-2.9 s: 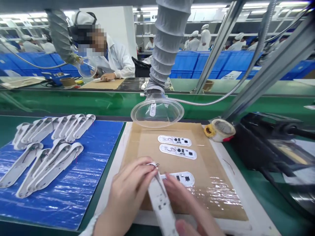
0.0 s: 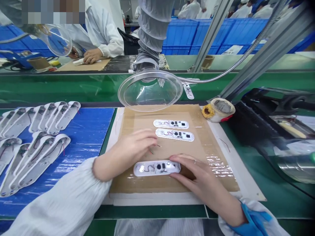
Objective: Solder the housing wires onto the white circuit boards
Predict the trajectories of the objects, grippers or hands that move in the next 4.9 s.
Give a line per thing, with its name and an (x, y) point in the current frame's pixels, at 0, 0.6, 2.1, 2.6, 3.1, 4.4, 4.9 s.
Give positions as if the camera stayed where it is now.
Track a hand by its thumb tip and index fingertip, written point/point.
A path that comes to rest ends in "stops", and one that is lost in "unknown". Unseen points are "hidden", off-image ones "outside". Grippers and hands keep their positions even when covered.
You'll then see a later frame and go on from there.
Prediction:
white oval circuit board: (157, 168) (151, 158) stops
black soldering iron: (302, 104) (302, 104) hidden (213, 156) (211, 157) (211, 162) (213, 161)
left hand: (150, 147)/(159, 148) (163, 150)/(164, 155) (161, 157)/(162, 160) stops
right hand: (175, 173)/(170, 160) (166, 167)/(171, 159) unknown

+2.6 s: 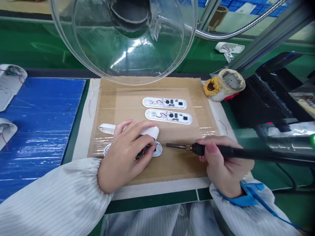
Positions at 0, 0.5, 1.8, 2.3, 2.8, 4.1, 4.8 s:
white plastic housing with wires: (129, 130) (129, 130) (129, 130) (129, 130) (129, 130) (131, 128) (130, 137)
white oval circuit board: (135, 150) (135, 150) (135, 150) (136, 150) (136, 150) (136, 150) (136, 160)
black soldering iron: (231, 152) (227, 153) (226, 159) (229, 159) (231, 158) (248, 159) (244, 171)
left hand: (151, 144)/(153, 148) (152, 145)/(153, 147) (152, 144)/(153, 147) (152, 144)/(154, 147) (152, 144)/(154, 146) (152, 144)/(156, 146) (156, 156)/(163, 155)
right hand: (201, 142)/(198, 143) (195, 145)/(194, 144) (194, 149)/(194, 147) (197, 148)/(197, 147) (204, 147)/(203, 147) (228, 145)/(221, 145) (195, 145)/(215, 118)

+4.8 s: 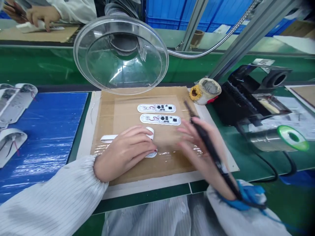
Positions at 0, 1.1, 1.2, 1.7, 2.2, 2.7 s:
black soldering iron: (212, 151) (215, 146) (210, 148) (203, 152) (212, 151) (205, 155)
left hand: (150, 152)/(156, 150) (143, 147)/(147, 150) (143, 147)/(147, 150) (143, 147)/(146, 149) (144, 148)/(146, 151) (143, 149)/(145, 154)
right hand: (182, 140)/(193, 116) (200, 138)/(191, 139) (194, 143)/(188, 146) (183, 149)/(179, 147) (201, 144)/(194, 148) (190, 149)/(184, 151)

